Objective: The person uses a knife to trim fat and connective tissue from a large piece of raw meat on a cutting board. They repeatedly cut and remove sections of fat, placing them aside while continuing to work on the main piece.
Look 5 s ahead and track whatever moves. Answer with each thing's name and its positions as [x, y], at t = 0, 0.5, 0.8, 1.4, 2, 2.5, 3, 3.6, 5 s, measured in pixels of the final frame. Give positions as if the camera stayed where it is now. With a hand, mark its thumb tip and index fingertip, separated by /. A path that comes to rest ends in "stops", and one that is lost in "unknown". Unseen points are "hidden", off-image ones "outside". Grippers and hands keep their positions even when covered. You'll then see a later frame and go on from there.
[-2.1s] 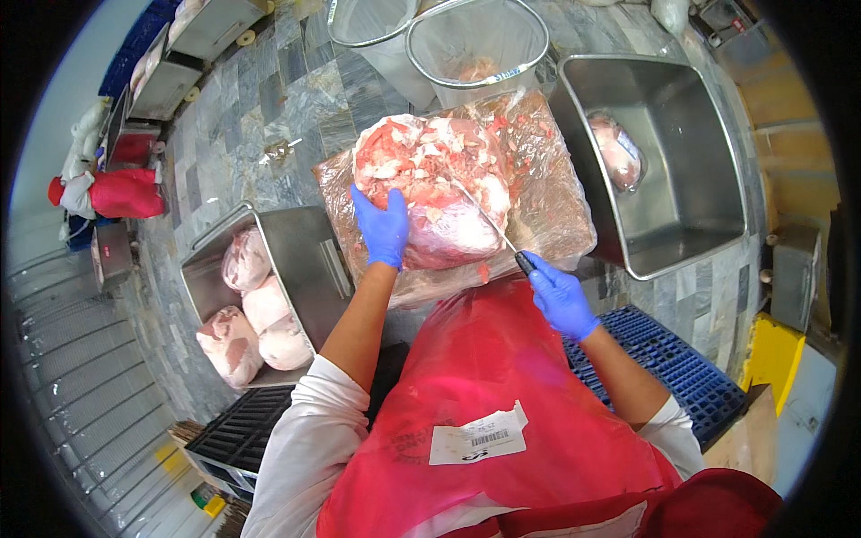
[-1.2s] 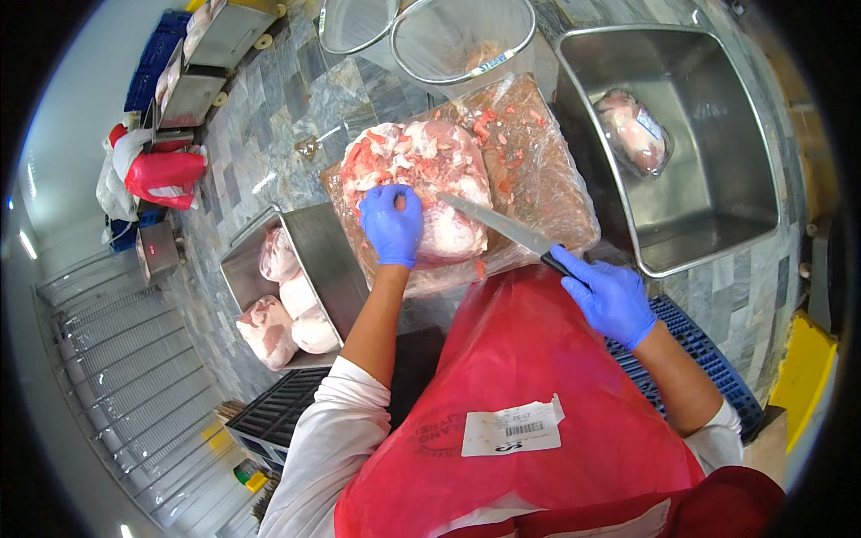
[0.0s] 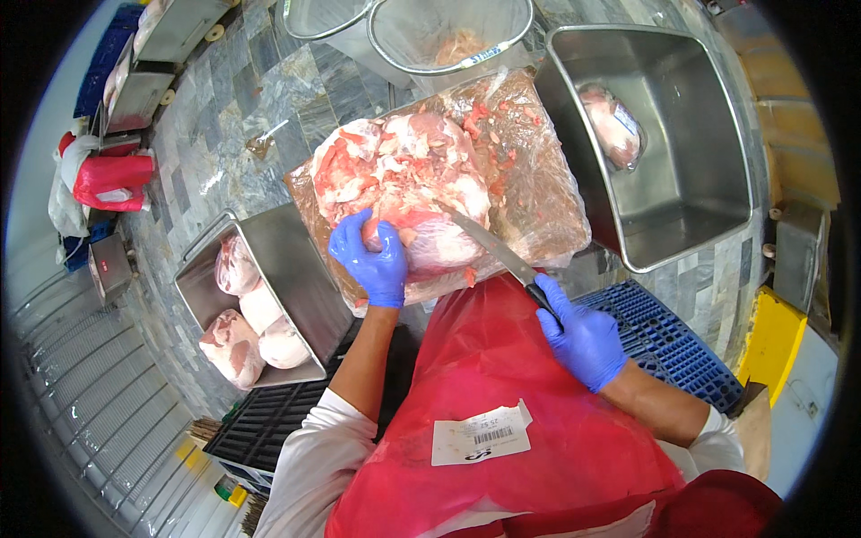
black-handled butcher knife: [502, 253] [501, 258] [496, 231] [519, 208] [504, 252] [508, 226] [490, 243] [511, 217] [582, 214]
left hand: [384, 226]/[369, 214] [379, 221]/[366, 212] [377, 223]/[362, 218] [376, 220]/[365, 209] [375, 220]/[365, 207] [376, 218]/[365, 206] [379, 216]/[367, 207] [375, 214]/[363, 207] [399, 185]/[379, 184]
right hand: [543, 318]/[545, 276] [533, 311]/[538, 279] [535, 295]/[536, 260] [595, 229]/[573, 208] [557, 294]/[546, 269] [552, 241]/[541, 245] [526, 294]/[524, 256] [522, 275]/[530, 241] [594, 268]/[604, 236]

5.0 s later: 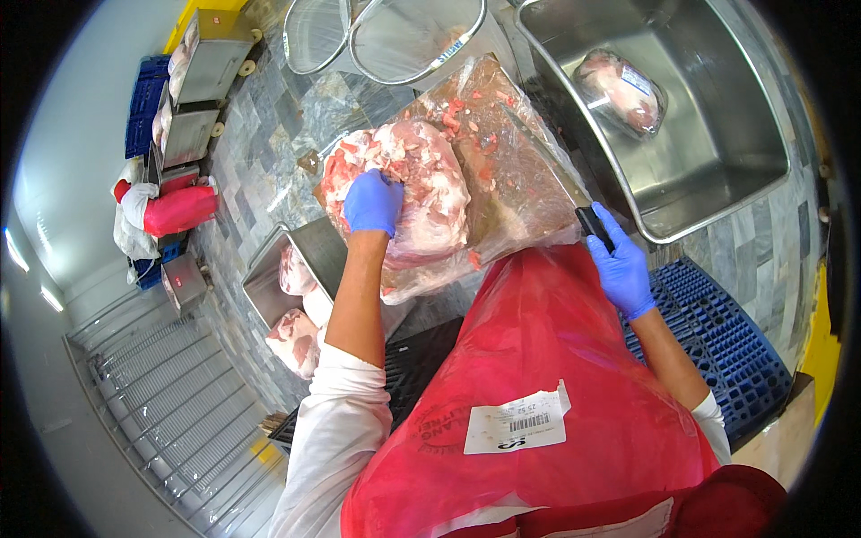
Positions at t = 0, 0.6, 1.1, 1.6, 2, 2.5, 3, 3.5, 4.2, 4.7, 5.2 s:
black-handled butcher knife: [569, 184] [575, 190] [512, 223] [480, 194] [468, 178] [476, 204] [465, 211] [474, 218] [542, 181] [531, 153] [527, 152]
left hand: [398, 185]/[383, 186] [360, 187]/[353, 197] [370, 154]/[337, 130] [358, 211]/[331, 208] [358, 214]/[330, 207] [358, 214]/[331, 200] [374, 212]/[341, 198] [379, 200]/[339, 198] [377, 194]/[342, 190] [387, 205]/[372, 194] [402, 200]/[392, 200]
right hand: [590, 239]/[598, 205] [595, 245]/[604, 209] [568, 280]/[560, 229] [537, 221]/[521, 191] [516, 183]/[509, 166] [524, 209]/[518, 202] [490, 209]/[504, 225] [502, 270]/[503, 232] [548, 236]/[565, 219] [563, 197]/[569, 172] [494, 203]/[491, 187]

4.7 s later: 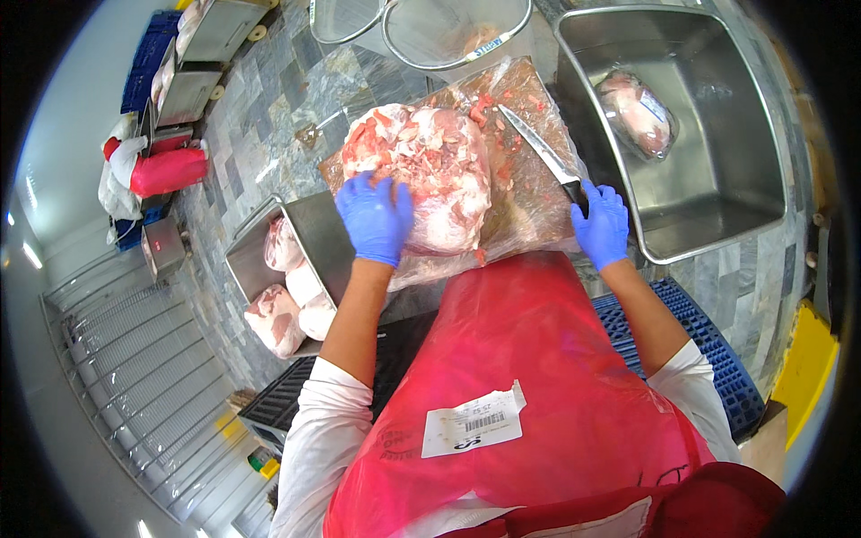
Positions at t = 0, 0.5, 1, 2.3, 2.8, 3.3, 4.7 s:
black-handled butcher knife: [549, 159] [546, 157] [546, 157] [537, 168] [490, 197] [505, 202] [494, 207]
left hand: [403, 189]/[388, 176] [417, 187]/[407, 185] [392, 190]/[390, 197] [385, 192]/[369, 183] [384, 191]/[370, 178] [384, 197]/[371, 183] [390, 198]/[375, 184]
right hand: [575, 207]/[584, 184] [512, 203]/[511, 186] [527, 199]/[524, 186] [594, 231]/[598, 193] [567, 237]/[524, 196] [568, 239]/[543, 201] [539, 248]/[525, 211]

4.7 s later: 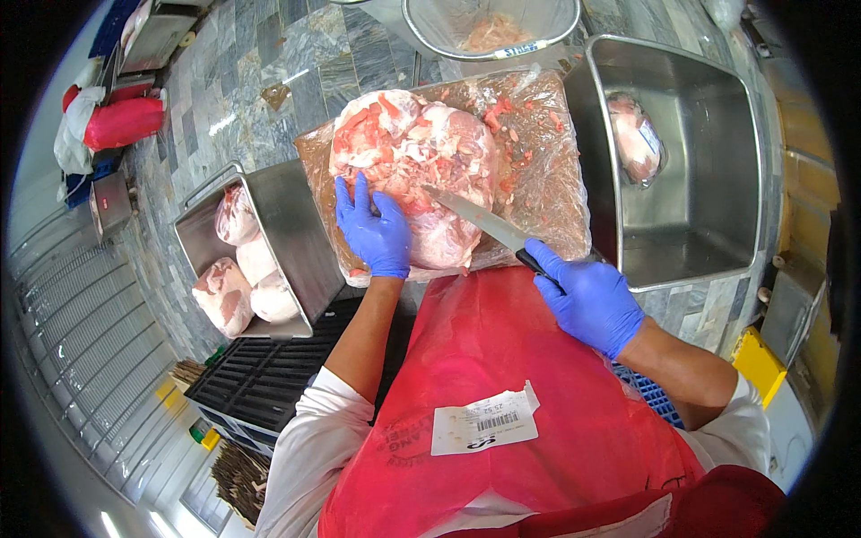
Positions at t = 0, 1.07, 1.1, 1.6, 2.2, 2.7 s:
black-handled butcher knife: [498, 229] [517, 189] [514, 188] [492, 226] [496, 234] [563, 258]
left hand: [378, 194]/[362, 175] [381, 193]/[363, 174] [382, 192]/[364, 173] [394, 190]/[367, 172] [398, 165]/[376, 147] [455, 171]/[434, 156]
right hand: [543, 284]/[534, 243] [571, 182]/[566, 196] [570, 172]/[569, 191] [536, 264]/[540, 238] [518, 280]/[533, 248] [567, 285]/[586, 261]

